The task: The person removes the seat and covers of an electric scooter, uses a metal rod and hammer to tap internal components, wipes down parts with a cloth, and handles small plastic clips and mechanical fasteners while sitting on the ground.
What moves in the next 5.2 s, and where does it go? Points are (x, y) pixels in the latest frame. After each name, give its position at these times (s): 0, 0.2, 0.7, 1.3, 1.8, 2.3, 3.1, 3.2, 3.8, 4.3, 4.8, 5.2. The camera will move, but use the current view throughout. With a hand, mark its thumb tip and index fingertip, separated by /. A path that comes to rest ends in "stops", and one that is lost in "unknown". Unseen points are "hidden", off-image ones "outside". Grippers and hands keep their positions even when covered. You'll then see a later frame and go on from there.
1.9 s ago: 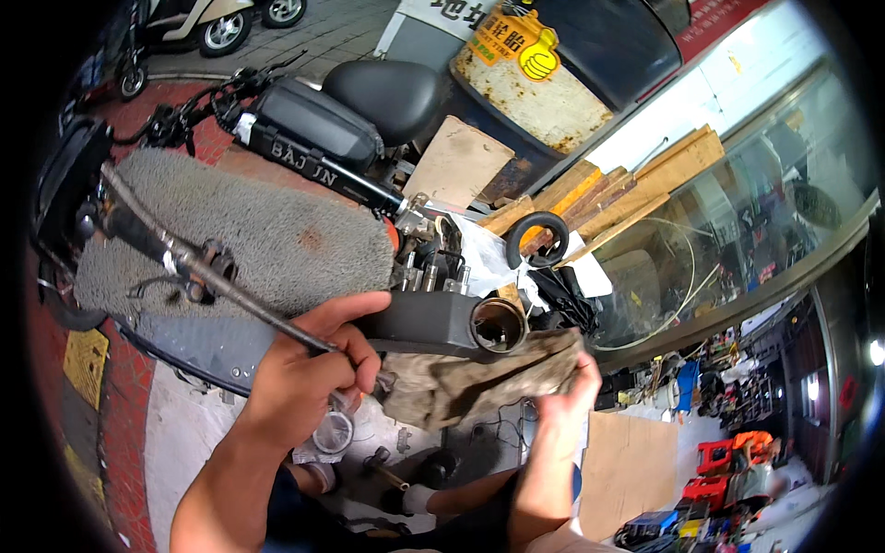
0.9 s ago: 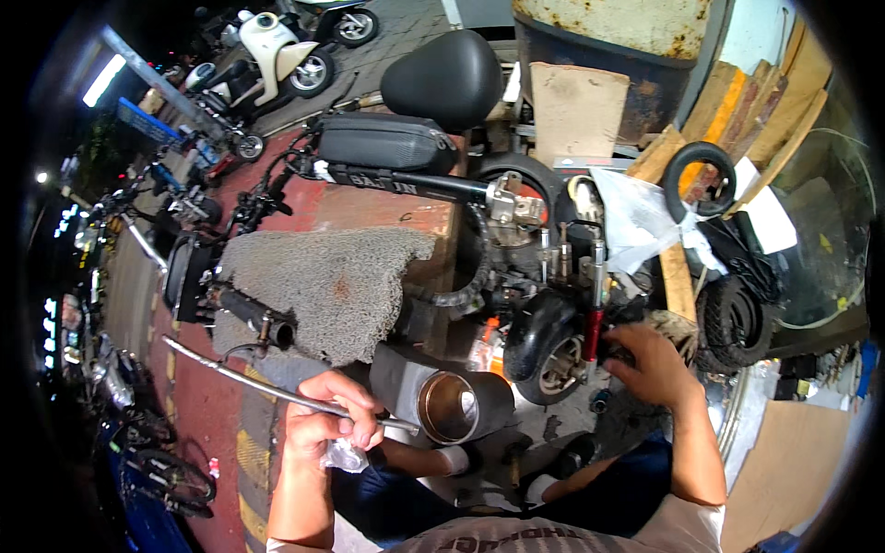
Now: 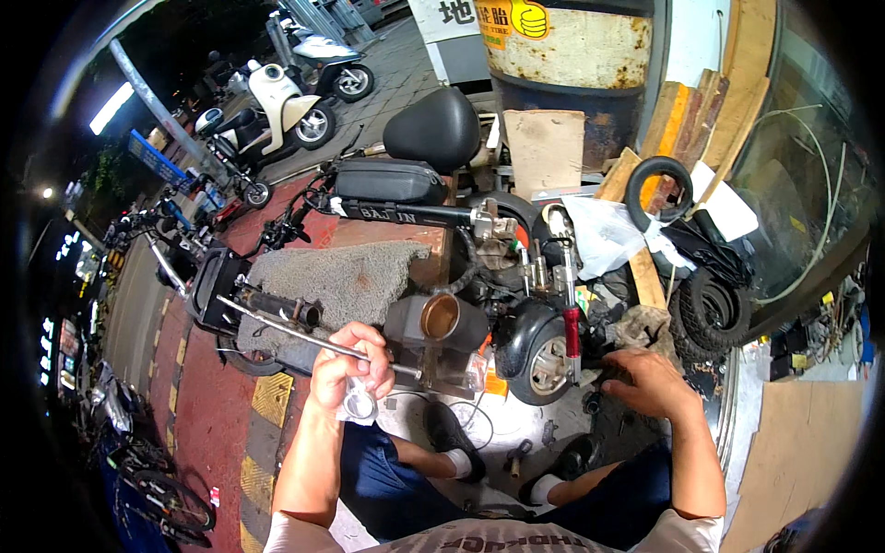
long metal rod: (315, 340) (310, 338) (313, 383) (297, 410) (351, 226) (389, 216) (371, 306) stops
clear plastic bag of bearing parts: (357, 401) (359, 400) (382, 448) (389, 430) hidden hidden (313, 310) (313, 311) (328, 304) (342, 297) stops
small clear plastic bearing wrapper: hidden hidden hidden (439, 442) (536, 444) (542, 442) (548, 445) (548, 445) (547, 440) (541, 432) (520, 438) (517, 444)
steel bearing race ring: hidden hidden hidden (449, 450) (530, 449) (538, 445) (546, 449) (546, 449) (551, 450) (539, 445) (517, 445) (509, 454)
left hand: (362, 368)/(377, 340) (363, 365)/(378, 337) (388, 415)/(401, 393) (383, 398)/(394, 391) (343, 248)/(340, 245) (387, 252)/(364, 276) (340, 262)/(342, 287) (334, 260)/(338, 280) (319, 310)/(310, 270) (538, 439)/(544, 433) (523, 426)/(524, 424) (522, 431)/(522, 430)
right hand: (610, 385)/(610, 359) (613, 419)/(618, 390) (448, 485)/(453, 462) (448, 454)/(455, 434) (532, 448)/(537, 440) (542, 446)/(549, 440) (550, 450)/(556, 442) (550, 449)/(556, 442) (554, 452)/(563, 439) (551, 432)/(557, 421) (537, 419)/(538, 428) (541, 419)/(539, 431)

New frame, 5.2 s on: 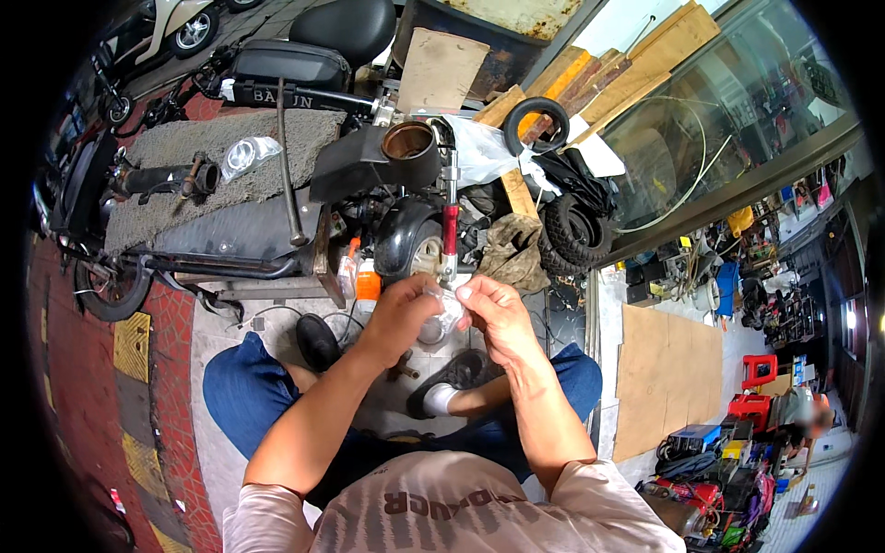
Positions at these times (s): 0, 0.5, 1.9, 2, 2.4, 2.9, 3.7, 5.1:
small clear plastic bearing wrapper: (438, 318) (436, 326) (419, 320) (421, 326) (420, 331) (418, 340) (413, 357) (411, 392)
steel bearing race ring: (431, 330) (431, 338) (412, 320) (417, 318) (433, 311) (455, 302) (480, 301) (477, 306)
tapered roller bearing: hidden hidden hidden hidden hidden hidden (436, 308) (474, 306)
left hand: (442, 303)/(442, 303) (445, 309)/(446, 303) (417, 283)/(421, 287) (416, 288)/(419, 291) (417, 294)/(419, 298) (408, 291)/(414, 293) (424, 285)/(457, 291) (454, 315)/(460, 313)
right hand: (461, 288)/(459, 302) (463, 304)/(463, 308) (443, 337)/(446, 332) (432, 330)/(430, 324) (421, 332)/(423, 325) (458, 317)/(460, 310) (471, 320)/(467, 312) (504, 292)/(468, 289)

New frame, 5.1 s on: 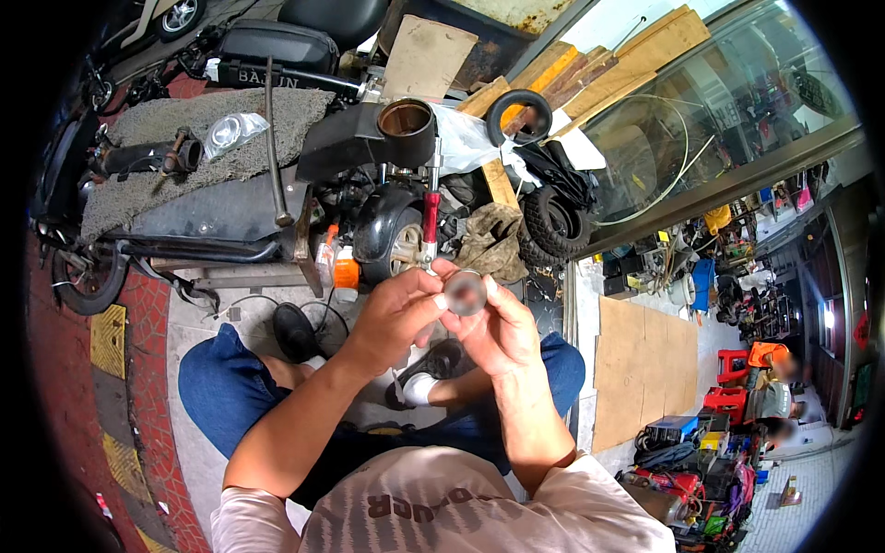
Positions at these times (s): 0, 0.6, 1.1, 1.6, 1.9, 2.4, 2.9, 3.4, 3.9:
small clear plastic bearing wrapper: (398, 380) (397, 383) (397, 381) (397, 380) (399, 383) (398, 387) (376, 389) (384, 377) (384, 379)
steel bearing race ring: (465, 292) (467, 292) (464, 293) (456, 293) (459, 288) (456, 289) (421, 334) stops
tapered roller bearing: (462, 292) (464, 292) (462, 293) (454, 293) (448, 288) (445, 290) (412, 334) (421, 327) (415, 326)
left hand: (441, 300)/(447, 299) (441, 302)/(447, 300) (441, 301)/(446, 299) (438, 297)/(446, 295) (434, 294)/(442, 284) (430, 289)/(444, 283) (406, 325)/(415, 333) (408, 316)/(410, 326) (403, 315)/(406, 330)
right hand: (492, 277)/(455, 273) (500, 288)/(446, 267) (498, 286)/(450, 270) (477, 301)/(451, 285) (454, 308)/(447, 294) (450, 315)/(447, 297) (415, 355)/(429, 315) (418, 342)/(433, 314) (416, 345)/(428, 311)

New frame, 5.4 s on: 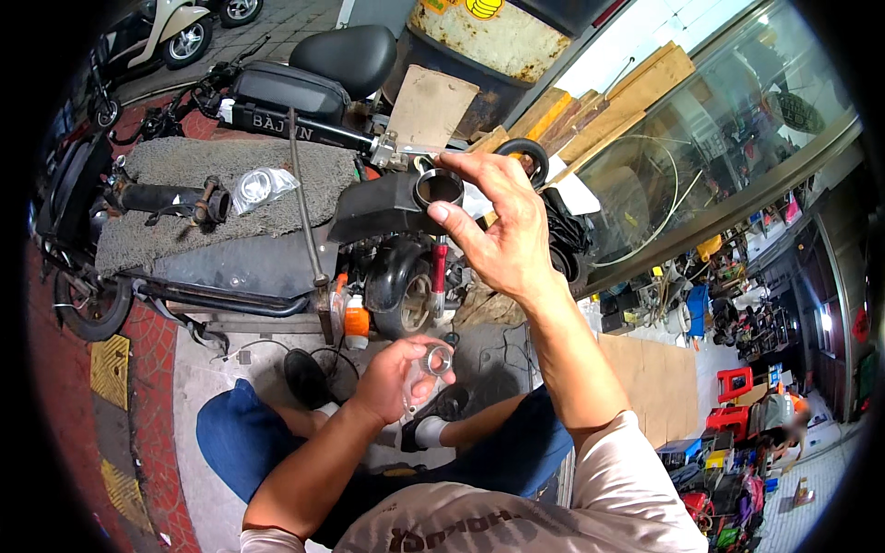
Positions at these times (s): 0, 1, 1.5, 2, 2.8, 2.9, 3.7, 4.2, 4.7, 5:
tapered roller bearing: (437, 359) (443, 367) (425, 361) (200, 155) (258, 238) (259, 246) stops
ball-peen hammer: (412, 466) (412, 466) (412, 466) (412, 466) (412, 466) (412, 466) (410, 410) (722, 256) (587, 160) (645, 205)
left hand: (418, 350)/(447, 351) (427, 357)/(452, 358) (408, 347)/(436, 350) (198, 164)/(197, 137) (261, 250)/(255, 218) (258, 244)/(247, 214) (426, 204)/(413, 168) (431, 200)/(412, 173) stops
right hand: (437, 212)/(453, 161) (344, 154)/(382, 85) (383, 89)/(412, 80) (454, 355)/(454, 364) (448, 363)/(455, 355) (450, 362)/(458, 357) (388, 386)/(390, 398) (559, 201)/(554, 195) (516, 136)/(513, 131) (518, 141)/(518, 139)

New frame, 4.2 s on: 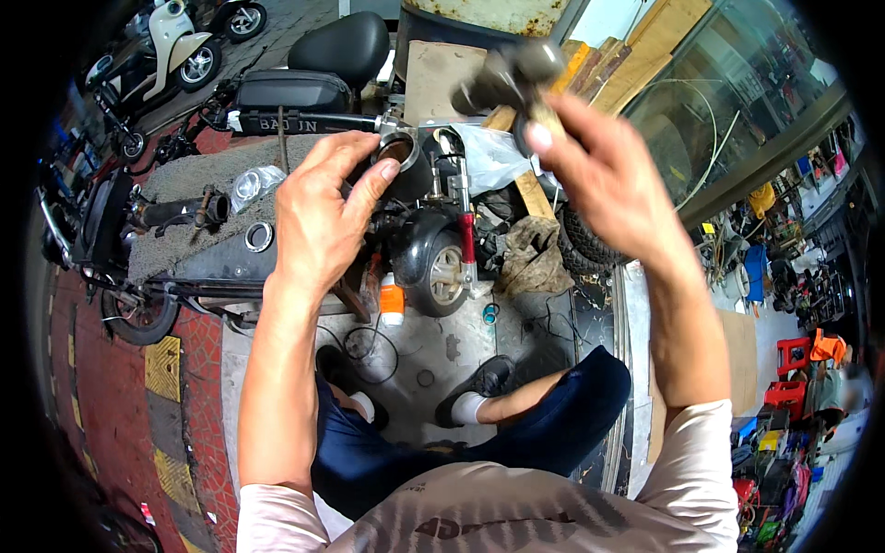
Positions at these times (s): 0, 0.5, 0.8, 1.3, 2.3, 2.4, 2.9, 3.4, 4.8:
ball-peen hammer: (514, 80) (386, 68) (396, 81) (308, 58) (278, 42) (275, 50) (257, 77) (200, 88) (168, 128)
left hand: (391, 167)/(374, 144) (393, 168)/(375, 145) (393, 168)/(377, 145) (396, 169)/(370, 142) (386, 171)/(348, 159) (387, 175)/(348, 159) (383, 194)/(348, 158) (377, 192)/(346, 156) (370, 183)/(340, 152)
right hand: (529, 142)/(533, 139) (434, 78)/(447, 76) (450, 84)/(465, 83) (418, 51)/(440, 55) (372, 13)/(407, 25) (357, 33)/(386, 34) (373, 62)/(384, 59) (428, 54)/(441, 42) (350, 47)/(373, 35)

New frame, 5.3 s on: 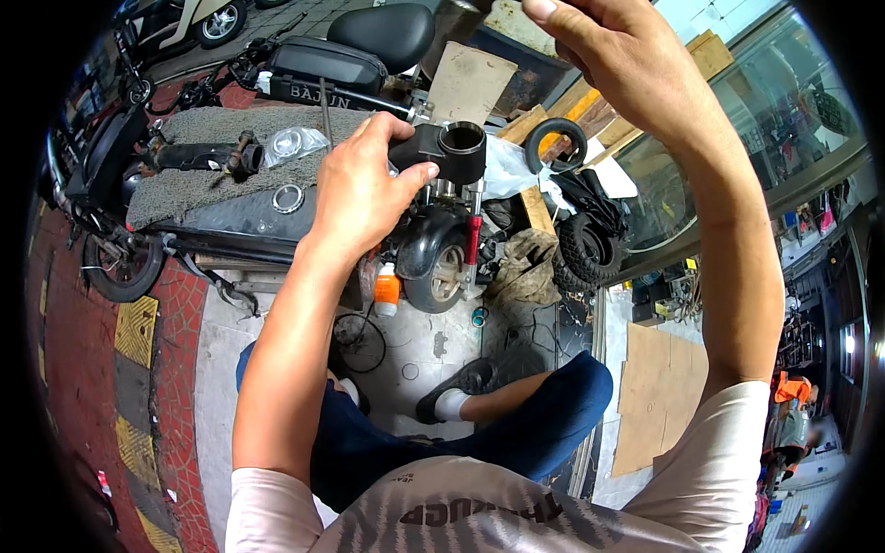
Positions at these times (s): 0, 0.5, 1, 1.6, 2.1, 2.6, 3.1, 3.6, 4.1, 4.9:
ball-peen hammer: (463, 14) (459, 3) outside (443, 65) (484, 101) (485, 57) (463, 51) (443, 63) (482, 32) (478, 55)
right hand: (510, 21)/(508, 24) (535, 24)/(533, 31) outside/(525, 5) (473, 76)/(485, 78) (520, 91)/(530, 90) (516, 59)/(524, 63) (490, 50)/(496, 49) (473, 73)/(488, 75) (503, 47)/(520, 40) (511, 69)/(523, 66)

